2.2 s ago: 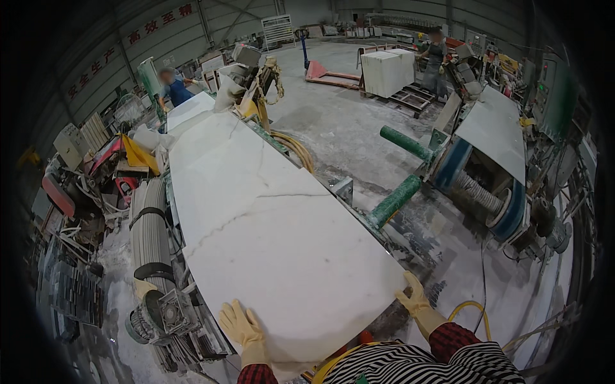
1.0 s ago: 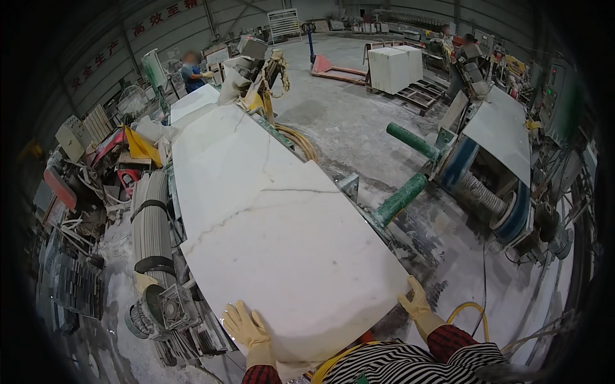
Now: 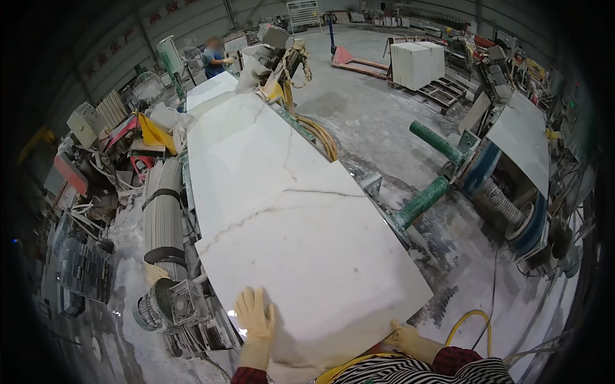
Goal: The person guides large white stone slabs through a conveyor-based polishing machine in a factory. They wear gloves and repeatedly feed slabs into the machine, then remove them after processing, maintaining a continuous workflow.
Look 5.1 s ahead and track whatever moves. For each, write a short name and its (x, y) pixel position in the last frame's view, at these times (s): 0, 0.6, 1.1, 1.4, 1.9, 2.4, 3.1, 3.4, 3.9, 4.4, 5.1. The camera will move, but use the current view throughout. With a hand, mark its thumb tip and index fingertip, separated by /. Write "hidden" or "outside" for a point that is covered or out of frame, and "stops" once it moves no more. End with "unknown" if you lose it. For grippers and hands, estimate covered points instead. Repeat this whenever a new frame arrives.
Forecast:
white marble slab with a dark vein: (312, 268) (338, 263) (339, 238) (400, 189) (495, 181) (493, 232) (496, 216) (497, 211) (504, 199) stops
left hand: (270, 307)/(258, 290) (256, 215)/(250, 219) (217, 185)/(219, 195) (248, 153)/(234, 160) (409, 162)/(400, 173) (437, 190)/(425, 201) (454, 177)/(441, 187) (456, 174)/(446, 183) (464, 167)/(455, 166) (464, 164)/(457, 161) (465, 163)/(459, 161)
right hand: (393, 320)/(388, 325) (384, 333)/(378, 329) (370, 330)/(377, 321) (446, 282)/(440, 280) (537, 220)/(535, 223) (527, 247)/(527, 250) (517, 292)/(511, 295) (510, 295)/(507, 300) (518, 281)/(517, 283) (518, 276)/(514, 283) (520, 271)/(517, 278)

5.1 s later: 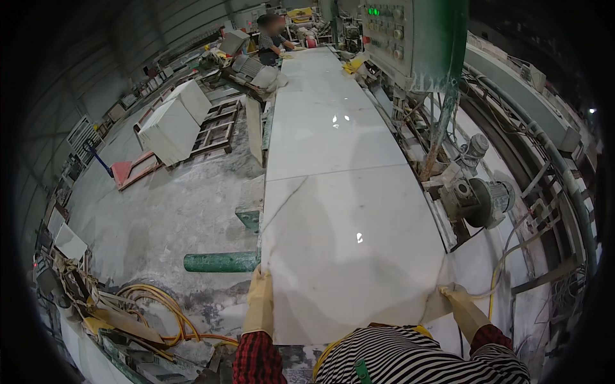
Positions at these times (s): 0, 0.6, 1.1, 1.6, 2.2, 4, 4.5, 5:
white marble slab with a dark vein: (350, 248) (358, 233) (352, 223) (343, 214) (333, 220) (338, 243) (356, 229) (353, 231)
left hand: (267, 270)/(260, 264) (261, 268)/(258, 265) (269, 267)/(260, 262) (271, 269)/(253, 259) (261, 315)/(252, 310) (265, 342)/(276, 335) (265, 319)/(274, 314) (259, 332)/(267, 325)
right hand: (441, 289)/(442, 289) (437, 290)/(439, 290) (440, 287)/(440, 287) (385, 252)/(391, 225) (369, 225)/(377, 200) (304, 322)/(292, 311) (430, 292)/(423, 279) (420, 286)/(418, 270)

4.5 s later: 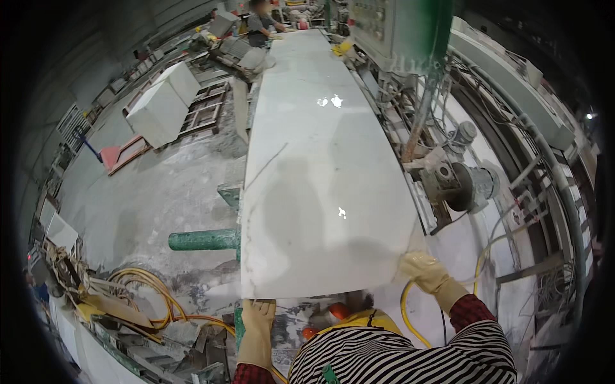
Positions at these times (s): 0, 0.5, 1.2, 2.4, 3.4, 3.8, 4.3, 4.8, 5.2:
white marble slab with a dark vein: (329, 204) (328, 206) outside stops
white marble slab with faint veins: (101, 357) (101, 357) (101, 357) (101, 357) outside hidden hidden hidden hidden
left hand: (246, 295)/(255, 290) (240, 308)/(248, 301) outside/(254, 381) outside outside outside outside stops
right hand: (409, 274)/(402, 261) (400, 268)/(398, 251) (247, 283)/(248, 283) outside outside outside outside outside outside

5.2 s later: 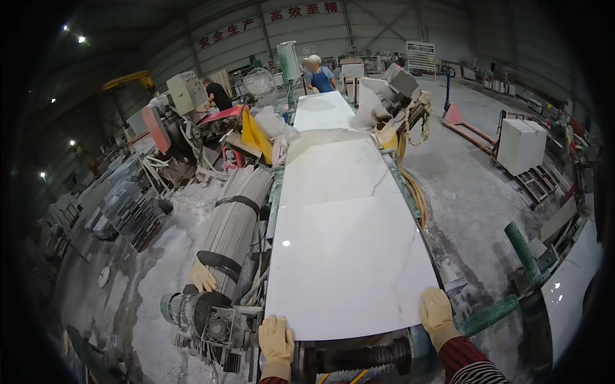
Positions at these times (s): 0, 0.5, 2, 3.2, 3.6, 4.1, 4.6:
white marble slab with faint veins: (348, 264) (350, 266) (349, 269) (350, 275) stops
left hand: (290, 331)/(283, 321) (290, 334)/(279, 322) (291, 339)/(281, 327) (290, 343)/(280, 332) (289, 345)/(280, 332) (289, 347)/(279, 335) (285, 335)/(273, 327)
right hand: (423, 305)/(424, 295) (425, 306)/(425, 296) (426, 312)/(427, 301) (428, 316)/(428, 307) (428, 318)/(428, 308) (428, 320)/(429, 311) (422, 311)/(424, 301)

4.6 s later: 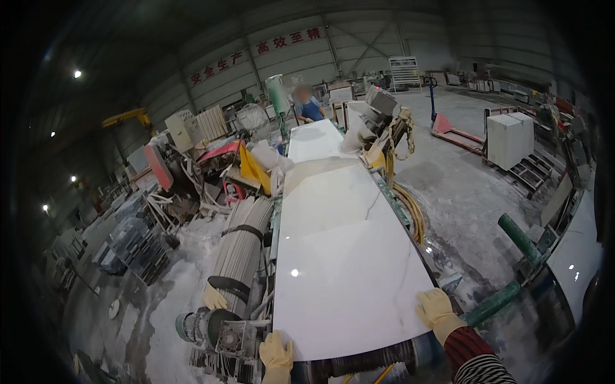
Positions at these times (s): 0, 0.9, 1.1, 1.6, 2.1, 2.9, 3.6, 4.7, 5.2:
left hand: (292, 345)/(280, 339) (289, 337)/(279, 326) (289, 337)/(279, 327) (288, 339)/(278, 329) (287, 341)/(278, 330) (287, 343)/(277, 333) (288, 345)/(278, 335) stops
right hand: (419, 309)/(419, 300) (411, 298)/(410, 285) (413, 298)/(412, 284) (413, 300)/(412, 285) (414, 301)/(413, 287) (415, 303)/(415, 288) (417, 304)/(417, 290) (419, 307)/(418, 293) (419, 309)/(419, 295)

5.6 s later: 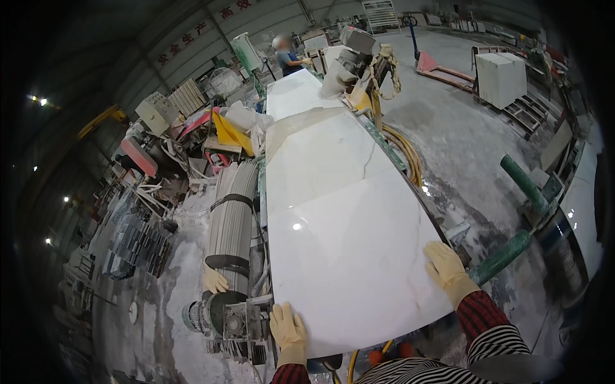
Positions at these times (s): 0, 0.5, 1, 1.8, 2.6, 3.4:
right hand: (429, 265)/(428, 250) (435, 267)/(433, 252) (438, 264)/(433, 252) (442, 262)/(437, 254) (442, 264)/(437, 256) (444, 269)/(438, 259)

